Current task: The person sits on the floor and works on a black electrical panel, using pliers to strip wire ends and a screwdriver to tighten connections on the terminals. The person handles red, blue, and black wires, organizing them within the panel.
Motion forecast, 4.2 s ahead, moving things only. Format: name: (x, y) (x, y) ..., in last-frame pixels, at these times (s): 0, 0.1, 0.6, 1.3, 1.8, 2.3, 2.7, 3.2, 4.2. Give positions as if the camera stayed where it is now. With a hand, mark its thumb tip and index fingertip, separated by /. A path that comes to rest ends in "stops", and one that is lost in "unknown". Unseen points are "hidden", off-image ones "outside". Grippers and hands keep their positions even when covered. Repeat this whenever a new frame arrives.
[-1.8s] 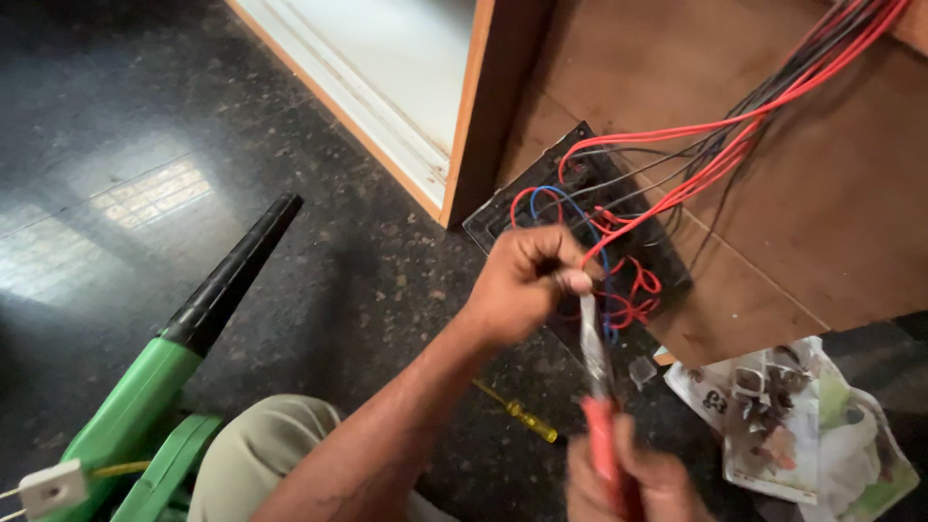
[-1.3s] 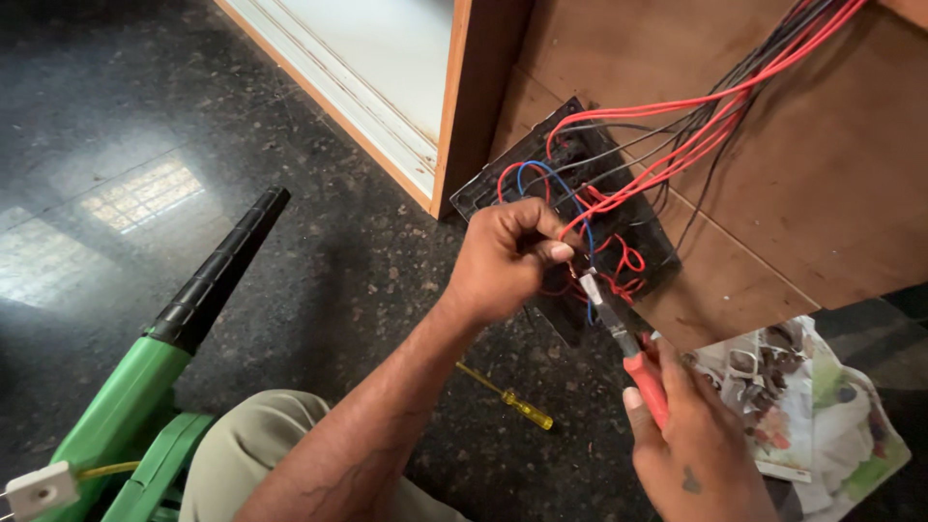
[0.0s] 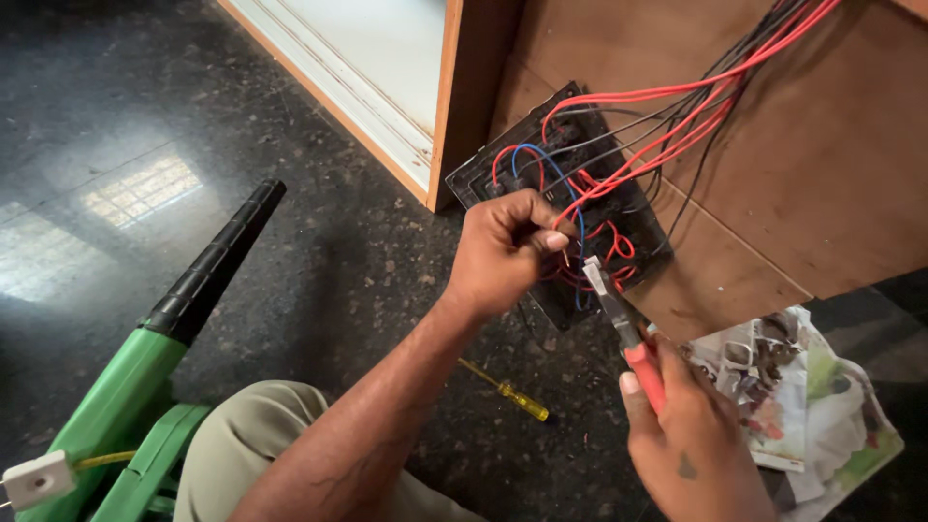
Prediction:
red-handled pliers: (634, 342) (627, 335) (582, 344) (733, 383) (589, 306) (592, 299) (631, 332) (608, 318) (588, 318)
pair of red wires: (592, 196) (592, 194) (583, 186) (592, 191) (578, 174) (571, 162) (574, 160) (576, 173) (606, 209)
left hand: (561, 235)/(562, 239) (562, 236)/(562, 241) (562, 227)/(562, 225) (553, 229)/(552, 221) (521, 223)/(519, 217) (553, 214)/(554, 223) (559, 212)/(561, 223) (563, 227)/(556, 233) (595, 262)/(580, 258)
right hand: (628, 376)/(648, 333) (624, 369)/(649, 321) (602, 348)/(570, 415) (728, 370)/(642, 371) (570, 369)/(552, 328) (583, 345)/(554, 329) (644, 346)/(578, 325) (573, 355)/(546, 344) (568, 342)/(555, 365)

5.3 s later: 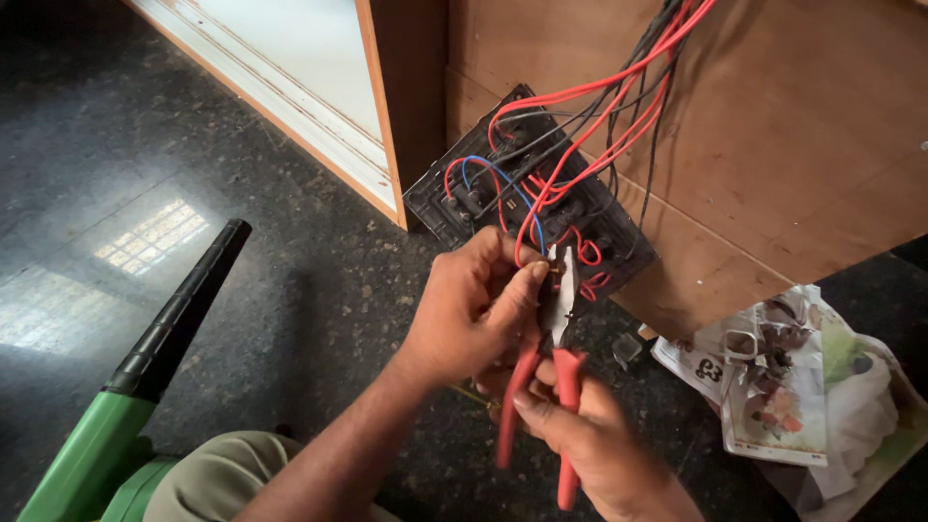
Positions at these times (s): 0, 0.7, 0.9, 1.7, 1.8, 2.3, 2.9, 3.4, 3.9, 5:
red-handled pliers: (554, 339) (561, 333) (566, 334) (563, 337) (564, 338) (561, 336) (552, 335) (554, 340) (566, 333) (652, 350)
pair of red wires: (538, 203) (535, 207) (537, 207) (542, 213) (544, 214) (537, 209) (544, 207) (548, 211) (527, 193) (566, 204)
left hand: (537, 270)/(533, 271) (540, 269)/(538, 270) (542, 271)/(540, 271) (544, 271)/(539, 271) (544, 272)/(539, 273) (543, 269)/(541, 271) (526, 273)/(529, 259) (525, 275)/(532, 264) (514, 263)/(522, 254) (549, 268)/(544, 280)
right hand: (520, 390)/(505, 371) (530, 370)/(522, 367) (533, 360)/(527, 375) (543, 365)/(528, 363) (543, 366)/(532, 370) (538, 360)/(513, 359) (546, 367)/(520, 358) (540, 362)/(514, 364) (581, 448)/(536, 375) (720, 439)/(764, 336)

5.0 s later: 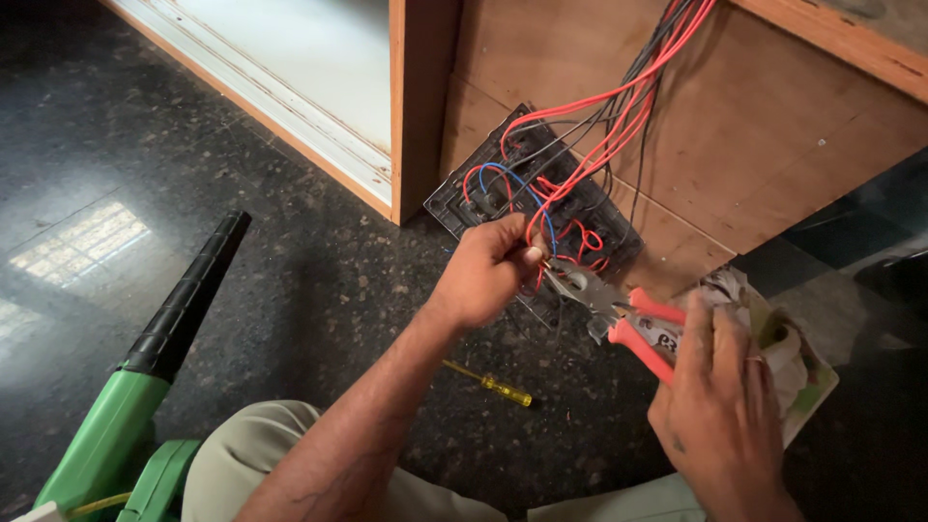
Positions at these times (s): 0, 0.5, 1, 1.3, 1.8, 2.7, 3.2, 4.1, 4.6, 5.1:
red-handled pliers: (621, 312) (586, 358) (628, 332) (619, 319) (589, 362) (570, 319) (564, 318) (587, 346) (630, 334) (594, 388)
pair of red wires: (554, 199) (564, 204) (554, 197) (552, 198) (556, 202) (563, 206) (562, 213) (567, 215) (567, 211) (571, 221)
left hand: (540, 251)/(537, 260) (538, 266)/(536, 264) (534, 254)/(530, 255) (534, 255)/(530, 256) (544, 262)/(540, 263) (548, 258)/(545, 260) (545, 256)/(541, 260) (553, 262)/(551, 266) (549, 264)/(544, 269) (551, 281)/(553, 280)
right hand: (672, 374)/(700, 293) (613, 418)/(581, 419) (652, 389)/(680, 316) (645, 380)/(678, 301) (615, 403)/(583, 437) (562, 359)/(528, 370) (551, 355)/(524, 389) (579, 382)/(563, 373) (643, 390)/(670, 313) (604, 405)/(576, 427)

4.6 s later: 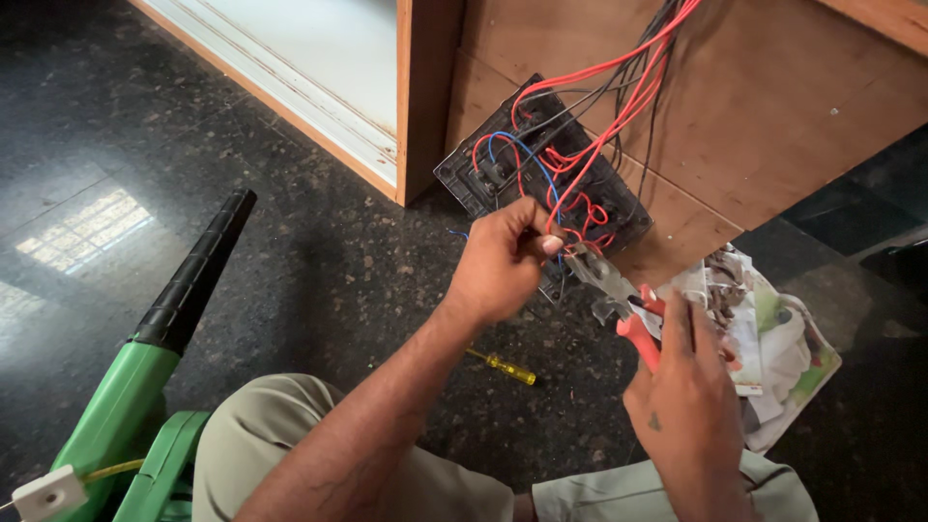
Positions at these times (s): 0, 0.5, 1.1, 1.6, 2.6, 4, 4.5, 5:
red-handled pliers: (632, 307) (596, 362) (572, 354) (549, 343) stops
yellow screwdriver: (494, 361) (494, 361) (494, 361) (494, 361) (511, 343) (490, 153) (474, 153) (464, 163)
black electrical switch panel: (545, 184) (545, 184) (545, 184) (545, 184) (545, 184) (491, 203) (476, 192) (475, 192)
pair of red wires: (571, 187) (575, 197) (535, 159) (519, 153) (519, 153) (535, 150) stops
left hand: (553, 240)/(548, 245) (555, 257)/(557, 256) (520, 213)/(519, 212) (502, 199)/(497, 197) (486, 188)/(483, 182) (439, 200)/(495, 189) (432, 191)/(487, 183) (467, 190)/(486, 184)
right hand: (644, 364)/(673, 288) (605, 380)/(577, 401) (580, 374)/(591, 362) (522, 361)/(535, 333) (524, 367)/(530, 353) (497, 188)/(497, 192) (490, 192)/(492, 192) (491, 198)/(490, 199)

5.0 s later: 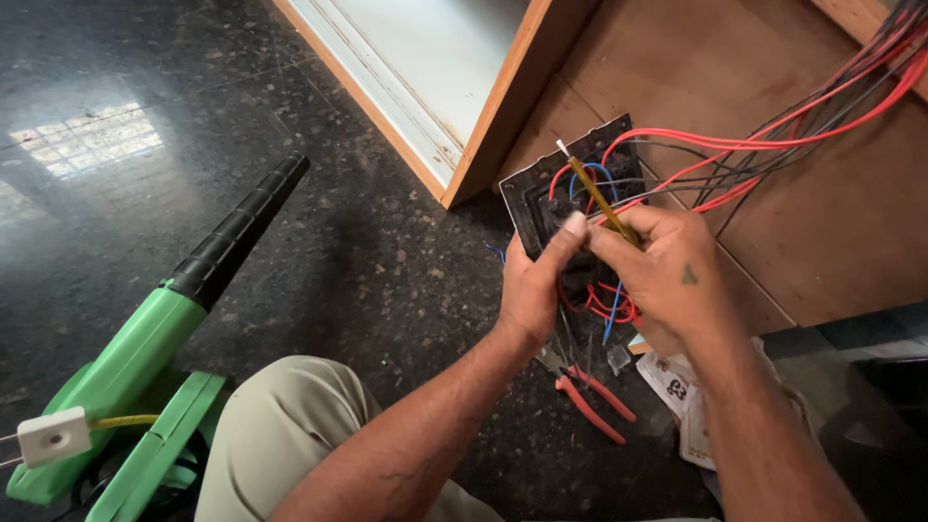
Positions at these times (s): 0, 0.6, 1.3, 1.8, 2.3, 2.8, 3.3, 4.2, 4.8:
yellow screwdriver: (599, 199) (594, 226) (685, 272) (668, 261) (663, 265) (631, 250) (659, 253) (656, 260) (648, 267)
black electrical switch panel: (580, 225) (576, 226) (592, 232) (587, 223) (584, 227) (588, 227) (585, 221) (596, 210) (602, 209)
pair of red wires: (645, 194) (619, 204) (597, 194) (604, 198) (603, 200) (605, 199) (602, 197) (607, 200) (612, 205)
left hand: (565, 219)/(575, 215) (559, 233)/(568, 234) (555, 216)/(561, 222) (559, 217)/(562, 212) (558, 220)/(565, 219) (559, 219)/(566, 222) (557, 217)/(565, 217) (559, 213)/(565, 201) (563, 221)/(567, 204)
right hand: (589, 234)/(583, 232) (599, 253)/(594, 247) (686, 293)/(694, 258) (676, 281)/(686, 258) (662, 282)/(692, 261) (661, 276)/(701, 257) (664, 278)/(693, 254) (662, 283)/(705, 278) (671, 278)/(688, 302)

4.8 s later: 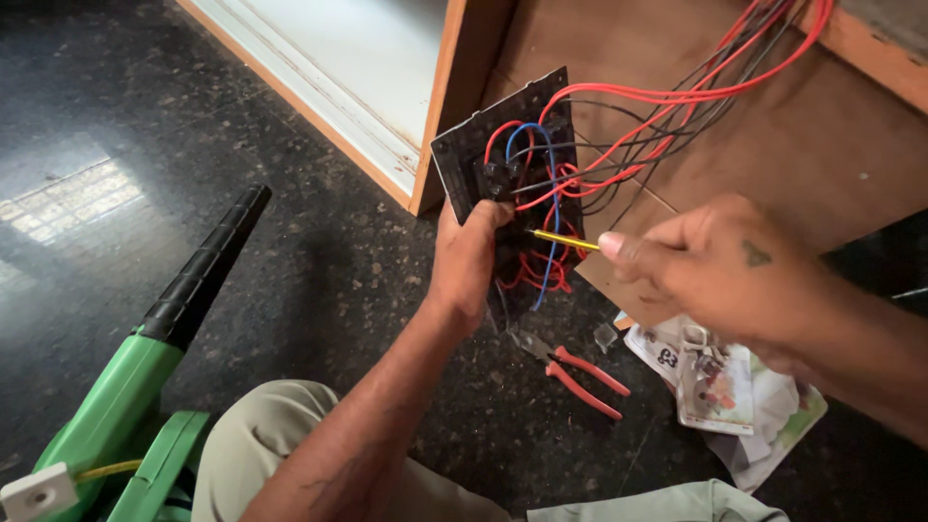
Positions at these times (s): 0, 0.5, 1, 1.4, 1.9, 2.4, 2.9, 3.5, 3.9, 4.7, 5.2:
yellow screwdriver: (587, 245) (592, 254) (587, 258) (593, 262) (587, 259) (598, 257) (593, 257) (579, 259) (612, 269) (695, 363) (693, 355)
black electrical switch panel: (519, 194) (520, 194) (515, 198) (524, 200) (518, 202) (527, 197) (525, 207) (522, 209) (537, 221) (583, 276) (587, 262)
left hand: (500, 212)/(504, 194) (499, 212)/(503, 195) (488, 213)/(501, 191) (491, 195)/(514, 183) (484, 180)/(504, 157) (500, 186)/(518, 157) (460, 174)/(519, 160) (487, 188)/(515, 179) (452, 186)/(521, 166) (481, 241)/(534, 226) (492, 235)/(530, 226)
right hand: (606, 252)/(631, 273) (610, 269)/(632, 281) (608, 295)/(637, 267) (608, 282)/(625, 292) (605, 291)/(642, 268) (621, 267)/(634, 290) (621, 285)/(652, 256) (602, 280)/(645, 286) (630, 275)/(655, 295) (664, 333)/(656, 341) (651, 330)/(647, 326)

